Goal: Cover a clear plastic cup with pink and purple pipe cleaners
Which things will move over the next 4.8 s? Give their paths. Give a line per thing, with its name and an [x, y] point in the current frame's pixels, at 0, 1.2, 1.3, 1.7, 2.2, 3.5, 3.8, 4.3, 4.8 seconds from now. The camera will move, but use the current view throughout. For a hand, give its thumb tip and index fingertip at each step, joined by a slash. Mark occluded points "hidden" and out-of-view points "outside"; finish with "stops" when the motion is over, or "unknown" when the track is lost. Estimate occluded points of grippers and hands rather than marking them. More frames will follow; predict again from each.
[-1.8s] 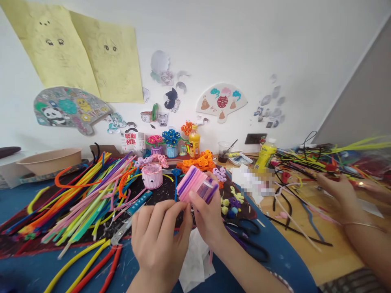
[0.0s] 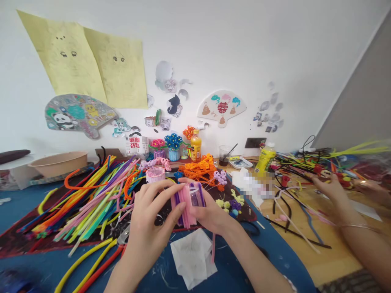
clear cup wrapped in pink and purple pipe cleaners: [189, 202] [181, 205] [180, 205] [182, 207] [182, 205] [182, 192] [179, 190] [172, 185] [171, 186]
left hand: [178, 200]/[182, 188] [185, 207]/[182, 188] [187, 209]/[183, 188] [180, 198]/[181, 190] [175, 192]/[173, 177] [187, 200]/[174, 176] [184, 198]/[171, 177] [174, 196]/[159, 176] [173, 198]/[157, 178]
right hand: [189, 212]/[182, 183] [195, 205]/[175, 188] [195, 204]/[175, 188] [194, 203]/[176, 190] [195, 202]/[178, 186] [193, 187]/[182, 180] [193, 187]/[191, 173] [194, 186]/[201, 194] [187, 193]/[193, 195]

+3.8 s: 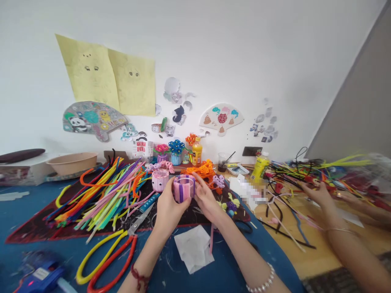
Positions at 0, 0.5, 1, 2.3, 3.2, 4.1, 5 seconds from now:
clear cup wrapped in pink and purple pipe cleaners: [183, 189] [178, 183] [177, 184] [175, 184] [170, 193] [165, 194] [161, 192]
purple pipe cleaner: hidden hidden hidden hidden [211, 212] [211, 210] [162, 185]
left hand: [188, 196]/[177, 177] [180, 193]/[168, 175] [179, 194]/[166, 177] [177, 193]/[165, 176] [168, 201]/[161, 183] [160, 193]/[163, 186] [164, 184]/[164, 182]
right hand: [196, 186]/[193, 175] [196, 186]/[202, 194] [190, 192]/[195, 195] [190, 192]/[191, 195] [285, 269]/outside [224, 221]/[222, 225] [175, 179]/[175, 181]

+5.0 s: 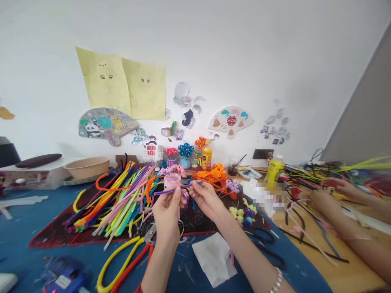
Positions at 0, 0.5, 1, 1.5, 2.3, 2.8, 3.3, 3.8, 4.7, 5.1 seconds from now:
purple pipe cleaner: [179, 188] [190, 188] [199, 193] [198, 194] [196, 194] [197, 193] [197, 193] [197, 194] [194, 192] [192, 195]
left hand: [183, 186]/[181, 185] [191, 190]/[192, 201] [200, 196]/[200, 211] [201, 197]/[199, 212] [198, 199]/[195, 191] [196, 202]/[197, 199] [193, 202]/[196, 197] [196, 201]/[195, 194] [187, 192]/[187, 194] [190, 196]/[189, 196]
right hand: [193, 182]/[192, 184] [200, 185]/[196, 189] [201, 188]/[199, 195] [200, 186]/[194, 188] [201, 182]/[201, 193] [199, 184]/[200, 195] [201, 184]/[202, 195] [201, 184]/[202, 195] [201, 186]/[199, 189] [195, 195]/[194, 203]

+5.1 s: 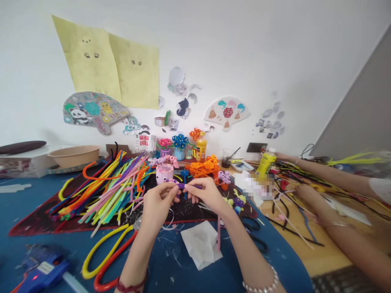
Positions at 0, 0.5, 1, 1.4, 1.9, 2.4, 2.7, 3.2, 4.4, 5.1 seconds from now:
left hand: [180, 187]/[179, 187] [181, 190]/[182, 195] [180, 190]/[181, 197] [181, 186]/[181, 188] [186, 190]/[184, 193] [183, 189]/[181, 192] [183, 190]/[182, 186] [182, 191]/[182, 190] [184, 189]/[179, 183] [180, 188]/[179, 185]
right hand: [185, 186]/[184, 194] [185, 190]/[185, 197] [182, 189]/[181, 199] [184, 187]/[181, 195] [185, 190]/[183, 198] [182, 190]/[182, 202] [184, 192]/[186, 202] [185, 194]/[182, 203] [187, 188]/[187, 182] [187, 188]/[188, 184]

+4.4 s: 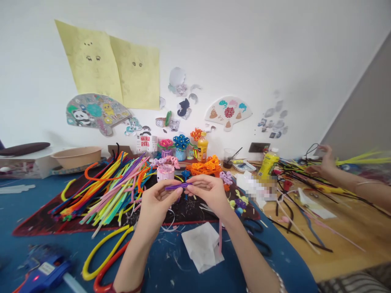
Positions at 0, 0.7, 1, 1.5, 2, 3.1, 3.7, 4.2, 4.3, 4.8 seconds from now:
purple pipe cleaner: [180, 186] [182, 186] [183, 187] [180, 186] [183, 187] [185, 191] [183, 203] [184, 200] [184, 199] [185, 187]
left hand: [184, 190]/[180, 184] [180, 189]/[179, 186] [179, 191]/[179, 189] [178, 190]/[176, 181] [179, 190]/[179, 189] [180, 192]/[182, 192] [186, 195]/[185, 200] [186, 192]/[186, 196] [186, 192]/[186, 196] [184, 191]/[183, 191]
right hand: [187, 189]/[188, 183] [187, 189]/[188, 185] [186, 189]/[187, 187] [188, 186]/[190, 187] [187, 187]/[189, 189] [186, 188]/[187, 188] [185, 195]/[186, 194] [183, 193]/[186, 191] [183, 193]/[187, 191] [186, 185]/[188, 185]

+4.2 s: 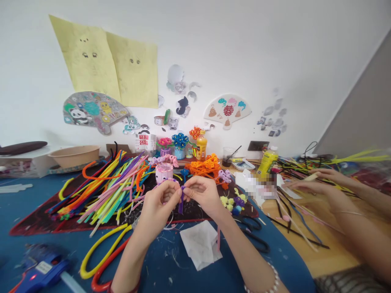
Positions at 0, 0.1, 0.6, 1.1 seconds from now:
purple pipe cleaner: [181, 199] [182, 198] [182, 186] [182, 190]
right hand: [181, 192]/[184, 189] [180, 192]/[185, 189] [184, 184]/[186, 184] [185, 183]/[188, 188]

